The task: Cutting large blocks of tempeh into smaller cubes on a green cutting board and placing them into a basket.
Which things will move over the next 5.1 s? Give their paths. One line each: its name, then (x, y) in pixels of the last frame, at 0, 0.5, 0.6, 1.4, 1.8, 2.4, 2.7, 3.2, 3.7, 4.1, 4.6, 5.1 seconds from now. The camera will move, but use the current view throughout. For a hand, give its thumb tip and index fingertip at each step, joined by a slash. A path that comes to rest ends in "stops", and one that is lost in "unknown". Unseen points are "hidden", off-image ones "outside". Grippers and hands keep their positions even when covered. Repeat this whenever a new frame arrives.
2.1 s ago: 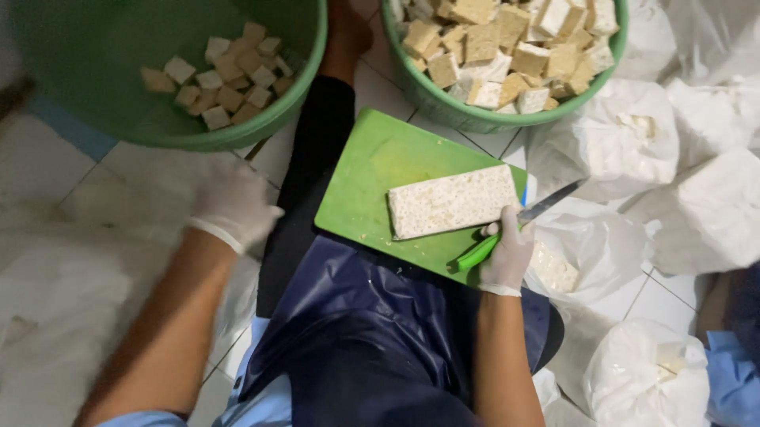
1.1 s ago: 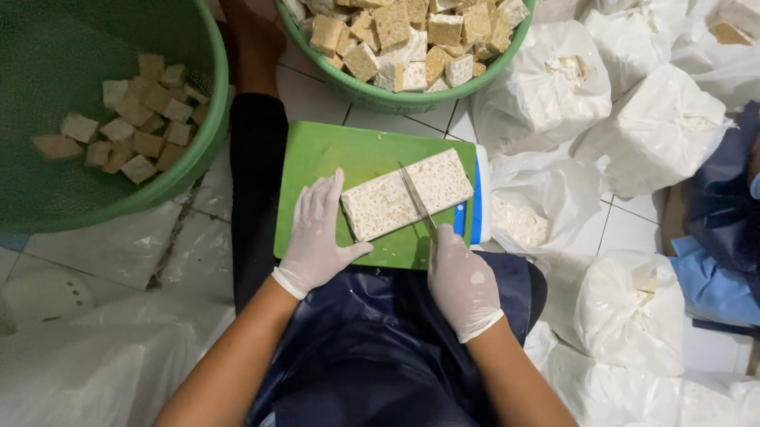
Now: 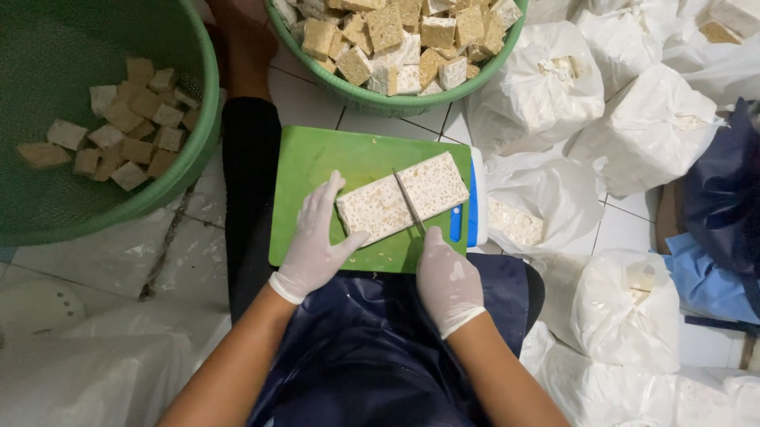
green-handled knife: (419, 224) (416, 227) (424, 229) (472, 229) (473, 231) (492, 219) (462, 213) (454, 210) (441, 216) (436, 217) (445, 230) (450, 229)
white tempeh block: (403, 199) (400, 203) (362, 214) (444, 185) (443, 183) (435, 186) (437, 184) (436, 182) (434, 184) (410, 199) (397, 216) (404, 218)
left hand: (366, 235)/(336, 174) (368, 249)/(340, 178) (364, 248)/(327, 177) (437, 216)/(418, 139) (436, 215)/(416, 141) (422, 234)/(392, 151) (431, 224)/(402, 147) (429, 221)/(407, 152) (425, 220)/(407, 153) (421, 233)/(393, 171) (386, 244)/(372, 181) (399, 245)/(393, 194)
right hand: (428, 259)/(434, 242) (421, 254)/(426, 258) (432, 256)/(436, 257) (469, 250)/(475, 254) (469, 250)/(476, 254) (492, 242)/(496, 238) (468, 238)/(471, 243) (458, 238)/(462, 244) (441, 241)/(444, 237) (439, 239)/(444, 240) (447, 253)/(453, 264) (453, 253)/(457, 265)

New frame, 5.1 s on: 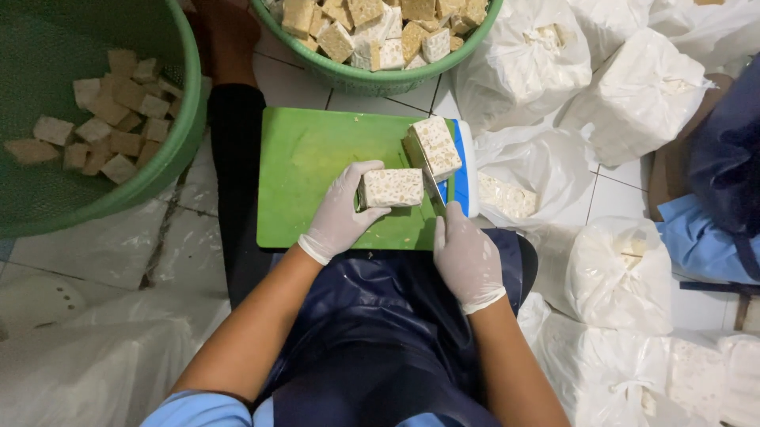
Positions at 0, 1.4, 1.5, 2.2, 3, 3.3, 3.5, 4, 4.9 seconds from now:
green-handled knife: (437, 197) (405, 208) (398, 215) (417, 215) (357, 240) (356, 239) (350, 241) (346, 241) (427, 230)
white tempeh block: (392, 189) (381, 192) (373, 198) (347, 190) (338, 203) (340, 210) (340, 217) (329, 217) hidden
left hand: (388, 216)/(380, 166) (385, 217)/(360, 185) (385, 216)/(360, 185) (358, 210)/(343, 171) (353, 227)/(342, 178) (356, 242)/(339, 179) (355, 244)/(340, 188) (335, 234)/(329, 196) (380, 216)/(368, 175)
right hand: (441, 221)/(446, 232) (417, 239)/(420, 245) (408, 239)/(410, 239) (416, 250)/(410, 217) (365, 261)/(370, 204) (359, 255)/(364, 203) (351, 248)/(354, 196) (342, 247)/(336, 196) (421, 255)/(412, 237)

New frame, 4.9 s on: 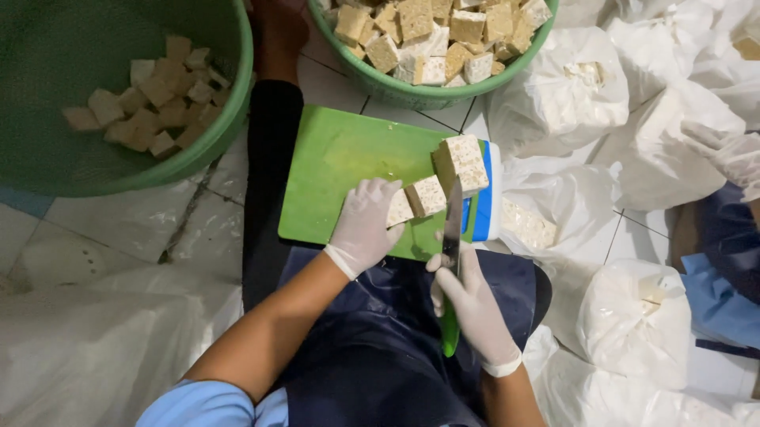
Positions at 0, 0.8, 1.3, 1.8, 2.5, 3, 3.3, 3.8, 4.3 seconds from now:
green-handled knife: (451, 243) (395, 229) (391, 230) (394, 233) (457, 253) (451, 251) (447, 254) (455, 247) (461, 241)
small tempeh piece: (398, 206) (377, 209) (376, 206) (379, 206) (242, 125) hidden hidden hidden hidden
left hand: (404, 225)/(398, 183) (381, 218)/(366, 198) (376, 217)/(361, 200) (378, 215)/(362, 197) (264, 126)/(237, 97) (220, 105)/(218, 89) (277, 143)/(273, 104) (287, 141)/(289, 104) (322, 137)/(319, 96)
right hand: (442, 267)/(435, 248) (406, 258)/(407, 255) (403, 256)/(406, 255) (405, 260)/(410, 258) (464, 282)/(468, 296) (460, 281)/(462, 296) (456, 283)/(459, 299) (461, 278)/(461, 293) (466, 271)/(464, 283)

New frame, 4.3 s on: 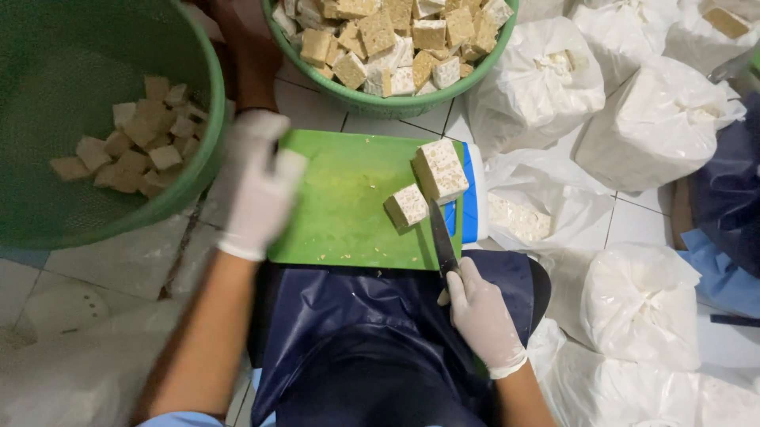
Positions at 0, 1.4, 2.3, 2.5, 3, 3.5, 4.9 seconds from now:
green-handled knife: (444, 247) (395, 236) (375, 240) (372, 240) (372, 241) (444, 253) (454, 248)
tempeh cube: (406, 208) (374, 223) (357, 217) (357, 217) (356, 217) (388, 208) hidden
left hand: (290, 162)/(282, 123) (378, 246)/(364, 210) (360, 245)/(339, 201) (361, 241)/(338, 210) (362, 236)/(337, 211) (395, 235)/(397, 184) (419, 155)/(424, 139)
right hand: (452, 276)/(452, 289) (406, 265)/(410, 266) (382, 264)/(390, 266) (379, 263)/(387, 263) (387, 261)/(390, 250) (451, 281)/(453, 289) (454, 253)/(447, 243)

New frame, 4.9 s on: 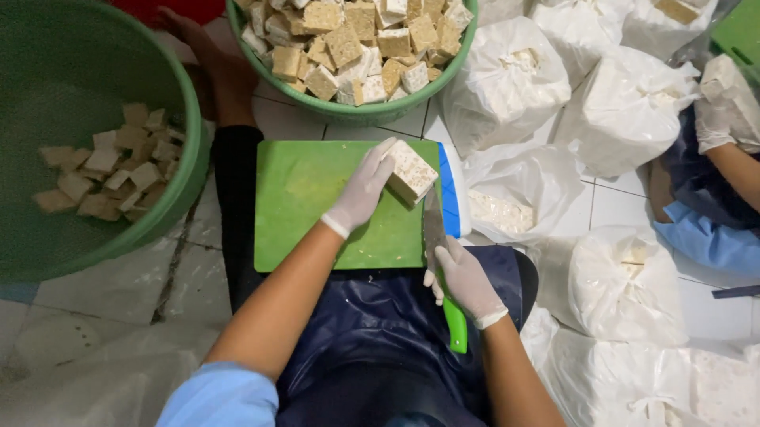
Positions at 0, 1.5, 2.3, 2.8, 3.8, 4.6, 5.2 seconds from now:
green-handled knife: (436, 243) (419, 216) (421, 201) (388, 207) (386, 221) (355, 229) (354, 233)
thick tempeh chunk: (408, 172) (375, 188) (373, 188) (372, 192) (366, 197) (330, 223) (327, 222)
left hand: (392, 156)/(397, 141) (367, 219)/(344, 164) (367, 213)/(350, 178) (374, 213)/(346, 175) (374, 217)/(358, 175) (344, 238)/(321, 208) (341, 234)/(320, 208)
right hand: (436, 248)/(430, 239) (418, 233)/(423, 238) (422, 224)/(426, 231) (395, 233)/(402, 240) (392, 234)/(398, 231) (369, 254)/(374, 257) (370, 249)/(373, 246)

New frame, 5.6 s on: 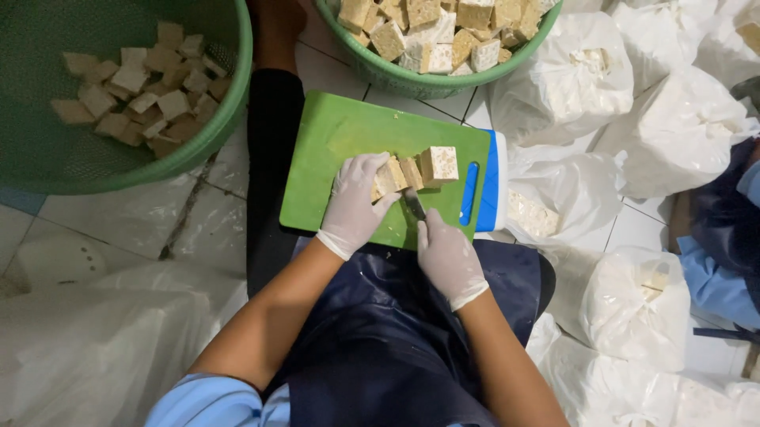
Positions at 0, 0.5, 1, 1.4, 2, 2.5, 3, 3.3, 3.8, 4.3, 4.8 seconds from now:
green-handled knife: (416, 208) (401, 207) (384, 212) (380, 214) (371, 213) (411, 212) (477, 225) (472, 232) (461, 234) (474, 237) (486, 228)
thick tempeh chunk: (387, 178) (355, 191) (359, 189) (363, 189) (357, 188) (400, 179) (434, 164) (437, 160) (440, 158) (204, 63) hidden
left hand: (393, 199)/(385, 160) (359, 213)/(348, 153) (364, 207)/(340, 168) (364, 198)/(345, 181) (358, 195)/(340, 179) (393, 218)/(379, 160) (443, 190)/(437, 131) (439, 174)/(436, 137) (446, 174)/(437, 138) (228, 59)/(192, 36) (429, 145)/(407, 81)
right hand: (420, 225)/(425, 230) (410, 230)/(417, 240) (391, 238)/(399, 244) (392, 243)/(396, 247) (391, 240)/(389, 230) (422, 234)/(429, 240) (484, 254)/(481, 258) (481, 260)/(479, 277) (471, 262)/(469, 274) (479, 262)/(478, 281) (489, 256)/(480, 266)

